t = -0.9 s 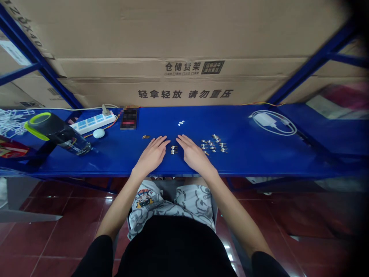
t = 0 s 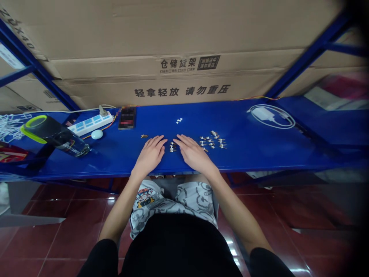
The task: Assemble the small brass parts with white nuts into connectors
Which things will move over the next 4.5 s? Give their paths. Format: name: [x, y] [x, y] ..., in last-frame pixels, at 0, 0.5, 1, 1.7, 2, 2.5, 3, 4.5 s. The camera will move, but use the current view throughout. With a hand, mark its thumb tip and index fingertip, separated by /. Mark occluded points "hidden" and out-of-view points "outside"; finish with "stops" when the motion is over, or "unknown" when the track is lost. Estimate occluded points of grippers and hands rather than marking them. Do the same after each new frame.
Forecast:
left hand: [163, 147]/[167, 140] [163, 147]/[167, 140] [163, 147]/[167, 140] [157, 142]/[162, 130] [160, 143]/[163, 131] [162, 144]/[164, 133] [163, 143]/[163, 131] [145, 141]/[145, 132]
right hand: [182, 148]/[172, 140] [183, 148]/[173, 139] [182, 147]/[174, 137] [160, 151]/[162, 137] [168, 140]/[175, 127] [185, 129]/[185, 117] [204, 121]/[198, 109] [211, 129]/[209, 131]

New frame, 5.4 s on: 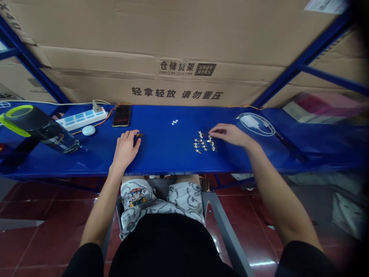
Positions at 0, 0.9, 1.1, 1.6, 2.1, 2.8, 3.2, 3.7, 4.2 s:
small brass pin: hidden hidden hidden hidden [138, 135] hidden hidden [151, 142] [157, 147]
small white nut: hidden hidden hidden hidden [173, 124] [167, 132] [167, 132] [167, 132] [166, 145]
left hand: [139, 139]/[140, 131] [139, 138]/[139, 133] [138, 138]/[138, 133] [135, 138]/[136, 136] [136, 138]/[137, 138] [141, 141]/[143, 141] [141, 141]/[143, 140] [148, 143]/[149, 144] [153, 146]/[154, 147]
right hand: [210, 134]/[208, 135] [210, 140]/[209, 136] [212, 137]/[212, 133] [194, 130]/[191, 129] [175, 124]/[172, 123] [136, 119]/[126, 112] [134, 119]/[126, 112] [169, 134]/[166, 129] [169, 142]/[167, 144]

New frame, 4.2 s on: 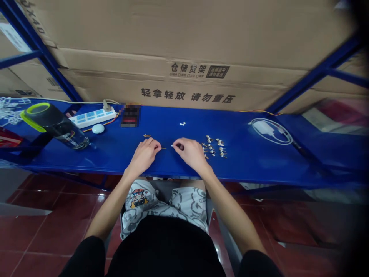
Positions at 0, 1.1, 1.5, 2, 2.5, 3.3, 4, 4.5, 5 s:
small brass pin: [163, 148] [169, 148] [171, 147] [172, 146] [171, 146] [169, 143] [172, 146] stops
small white nut: [172, 146] [173, 149] [174, 148] [177, 146] [173, 146] [174, 162] [177, 146] [174, 149] [172, 149]
left hand: [159, 146]/[160, 147] [167, 148]/[168, 148] [171, 150]/[172, 146] [169, 148]/[171, 146] [169, 147]/[170, 146] [165, 145]/[167, 145] [170, 148]/[171, 148] stops
right hand: [175, 143]/[173, 145] [175, 151]/[171, 149] [178, 149]/[173, 147] [179, 147]/[176, 145] [178, 149]/[171, 147] [173, 165]/[171, 160] [178, 147]/[176, 144] [174, 150]/[175, 147] [174, 150]/[172, 147]

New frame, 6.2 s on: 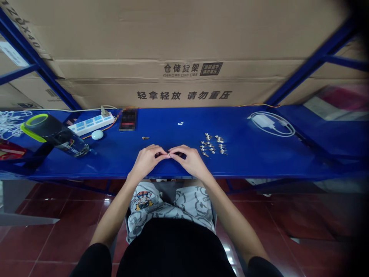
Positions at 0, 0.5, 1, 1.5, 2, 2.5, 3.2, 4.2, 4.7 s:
left hand: [170, 155]/[167, 157] [165, 149]/[168, 149] [160, 151]/[168, 146] [160, 151]/[168, 146] [160, 151]/[168, 146] [160, 151]/[167, 146] [160, 151]/[168, 146] [161, 148]/[161, 143] [160, 153]/[173, 151]
right hand: [171, 154]/[168, 156] [172, 154]/[170, 156] [179, 150]/[172, 146] [179, 150]/[172, 145] [179, 150]/[172, 145] [178, 150]/[173, 145] [179, 150]/[173, 145] [181, 130]/[181, 124] [179, 148]/[177, 142]

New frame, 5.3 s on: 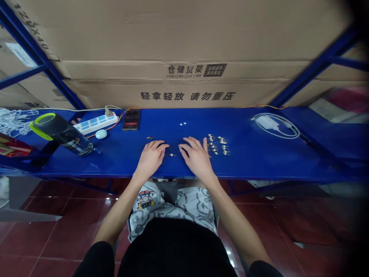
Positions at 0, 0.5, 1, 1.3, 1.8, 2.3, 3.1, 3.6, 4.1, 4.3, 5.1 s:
small white nut: hidden [180, 147] [175, 151] [176, 152] [175, 150] [174, 152] [176, 150] [173, 152] stops
left hand: [163, 149]/[169, 146] [167, 149]/[168, 149] [170, 151]/[172, 151] [171, 151]/[172, 150] [170, 150]/[171, 149] [173, 154]/[174, 153] [166, 148]/[171, 144] stops
right hand: [182, 149]/[178, 147] [183, 148]/[178, 149] [179, 152]/[173, 151] [178, 153]/[173, 152] [178, 152]/[174, 152] [177, 154]/[173, 153] [180, 150]/[176, 150] [177, 152]/[173, 152] [181, 149]/[174, 149] [184, 150]/[176, 146] [184, 150]/[177, 145]

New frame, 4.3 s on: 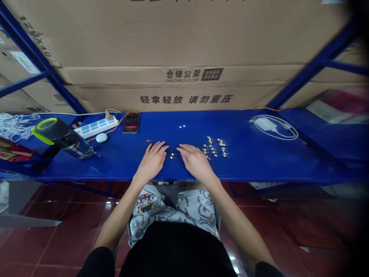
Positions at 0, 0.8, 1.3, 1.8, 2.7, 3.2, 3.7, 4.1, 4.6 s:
small brass pin: [149, 141] [149, 141] [149, 141] [149, 141] [158, 145] [163, 147] [166, 149] [169, 150] [173, 153]
small white nut: [180, 127] [180, 127] [180, 127] [180, 127] hidden hidden [178, 152] stops
right hand: [184, 153]/[176, 149] [184, 153]/[177, 148] [184, 153]/[177, 148] [184, 154]/[177, 148] [185, 132]/[179, 126] [184, 147]/[183, 150] [181, 152]/[179, 155] [180, 153]/[175, 152] [178, 155]/[175, 155]

